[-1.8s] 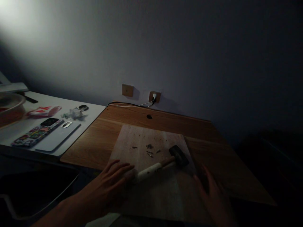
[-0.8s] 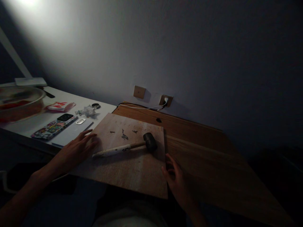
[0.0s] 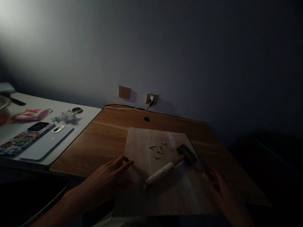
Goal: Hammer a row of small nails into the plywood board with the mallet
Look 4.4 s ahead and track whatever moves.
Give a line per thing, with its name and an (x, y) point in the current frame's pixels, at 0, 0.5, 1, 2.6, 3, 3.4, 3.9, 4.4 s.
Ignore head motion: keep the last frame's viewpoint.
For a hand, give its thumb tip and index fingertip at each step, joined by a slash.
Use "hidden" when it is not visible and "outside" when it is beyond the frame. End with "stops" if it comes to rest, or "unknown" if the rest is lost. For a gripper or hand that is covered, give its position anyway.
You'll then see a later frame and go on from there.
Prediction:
mallet with black head and white-wrapped handle: (170, 166) (170, 166) (193, 179) hidden (199, 166) (198, 163) (194, 164) (198, 164)
left hand: (127, 178)/(135, 163) (149, 167)/(156, 153) (167, 147)/(170, 148) (181, 142)/(184, 142) (181, 142)/(184, 142) (180, 142)/(186, 136) (180, 142)/(185, 136) (172, 141)/(176, 141)
right hand: (204, 176)/(205, 169) (186, 174)/(183, 163) (191, 170)/(187, 170) unknown

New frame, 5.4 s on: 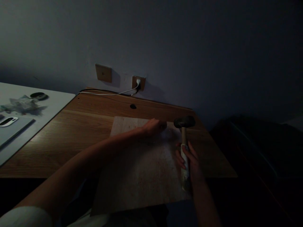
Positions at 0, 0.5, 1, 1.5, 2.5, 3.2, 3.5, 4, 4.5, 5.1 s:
mallet with black head and white-wrapped handle: (185, 148) (181, 151) (180, 150) (175, 150) (177, 151) (177, 151) (177, 151) (175, 150) (171, 151) (171, 151)
left hand: (162, 128)/(164, 130) (162, 127)/(164, 128) (162, 129)/(166, 127) (161, 128)/(166, 122) (154, 147)/(156, 145) (154, 126)/(157, 127) (153, 128)/(156, 129) (155, 129)/(159, 128) (155, 129)/(160, 122) (151, 129)/(154, 127)
right hand: (181, 145)/(179, 145) (178, 145)/(175, 147) (176, 145)/(174, 141) (171, 148)/(169, 141) (172, 148)/(171, 139) (173, 147)/(170, 140) (173, 148)/(171, 140) (170, 148)/(169, 138) (167, 148)/(166, 138) (166, 148)/(166, 137)

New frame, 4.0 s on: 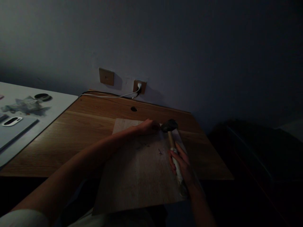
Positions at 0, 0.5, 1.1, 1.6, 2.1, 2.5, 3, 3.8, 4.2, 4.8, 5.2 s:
mallet with black head and white-wrapped handle: (174, 152) (171, 153) (170, 153) (171, 153) (171, 153) (171, 153) (170, 153) (164, 149) (164, 151) stops
left hand: (155, 131)/(159, 131) (155, 131)/(160, 125) (151, 131)/(154, 129) (149, 133)/(153, 131) (149, 129)/(153, 129) (149, 129)/(152, 129) (148, 130)/(151, 128) (148, 131)/(152, 128) (148, 131)/(153, 123) stops
right hand: (170, 150)/(168, 141) (166, 150)/(166, 140) (166, 150)/(166, 140) (167, 151)/(168, 141) (167, 151)/(167, 141) (167, 151)/(167, 140) (166, 151)/(167, 140) (161, 146)/(162, 136) (161, 149)/(161, 138) stops

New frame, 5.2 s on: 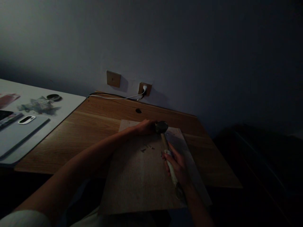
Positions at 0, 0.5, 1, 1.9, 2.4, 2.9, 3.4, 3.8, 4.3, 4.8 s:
mallet with black head and white-wrapped handle: (168, 154) (167, 155) (168, 154) (169, 154) (169, 154) (168, 153) (164, 153) (164, 153) (175, 151) (178, 151)
small metal nail: (153, 148) (153, 148) (153, 148) (153, 125) (152, 129) (152, 128) hidden hidden hidden (152, 132)
left hand: (154, 132)/(158, 127) (153, 132)/(158, 127) (151, 132)/(157, 126) (149, 129)/(154, 129) (148, 131)/(151, 131) (148, 132)/(153, 129) (149, 131)/(154, 123) (149, 132)/(153, 124) (154, 140)/(158, 136) (159, 154)/(160, 157)
right hand: (164, 153)/(164, 142) (164, 153)/(164, 142) (165, 152)/(165, 141) (166, 152)/(167, 140) (166, 152)/(166, 140) (165, 151)/(164, 140) (161, 152)/(160, 140) (161, 152)/(160, 140) (171, 149)/(172, 138) (175, 148)/(173, 140)

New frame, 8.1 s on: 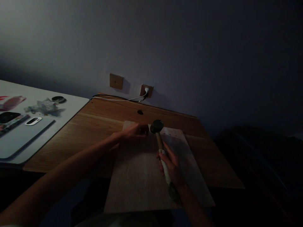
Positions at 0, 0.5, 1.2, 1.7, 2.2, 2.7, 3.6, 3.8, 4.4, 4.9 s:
mallet with black head and white-wrapped handle: (162, 154) (163, 153) (163, 154) (163, 154) (162, 154) (162, 154) (155, 152) (155, 152) (163, 150) (160, 151)
small metal nail: (146, 151) (146, 151) (146, 151) (146, 151) (146, 151) (146, 151) (146, 151) (146, 151) (141, 136) (137, 126)
left hand: (146, 137)/(147, 134) (142, 134)/(144, 134) (139, 131)/(142, 132) (139, 132)/(142, 132) (141, 130)/(144, 130) (142, 130)/(145, 131) (142, 131)/(146, 121) (142, 132)/(146, 122) (144, 150)/(144, 148) (134, 128)/(136, 129)
right hand: (159, 152)/(160, 140) (160, 151)/(161, 140) (160, 152)/(160, 140) (160, 152)/(160, 140) (160, 152)/(160, 140) (159, 152)/(159, 140) (151, 150)/(152, 138) (151, 150)/(151, 139) (161, 147)/(161, 136) (157, 149)/(158, 137)

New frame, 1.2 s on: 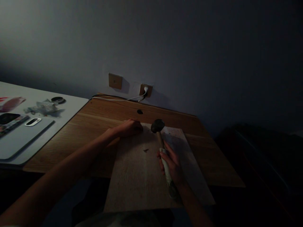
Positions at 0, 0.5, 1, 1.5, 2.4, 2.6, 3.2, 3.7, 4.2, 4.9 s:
mallet with black head and white-wrapped handle: (163, 153) (163, 153) (162, 153) (161, 153) (155, 152) (154, 151) (163, 149) (160, 150) (159, 150) (150, 153)
small metal nail: (146, 151) (146, 151) (146, 151) (146, 151) (146, 151) (146, 151) (140, 136) (136, 126) (140, 128) (136, 122)
left hand: (139, 131)/(142, 132) (139, 131)/(142, 132) (141, 129)/(144, 129) (141, 130)/(144, 130) (142, 131)/(146, 120) (142, 131)/(146, 121) (144, 149)/(144, 148) (134, 127)/(136, 128) (135, 130)/(139, 130) (137, 131)/(140, 123)
right hand: (160, 151)/(160, 139) (159, 151)/(160, 139) (159, 151)/(160, 139) (159, 151)/(159, 139) (151, 150)/(152, 137) (151, 150)/(151, 138) (160, 146)/(161, 135) (157, 148)/(158, 136) (156, 149)/(156, 137) (147, 149)/(146, 138)

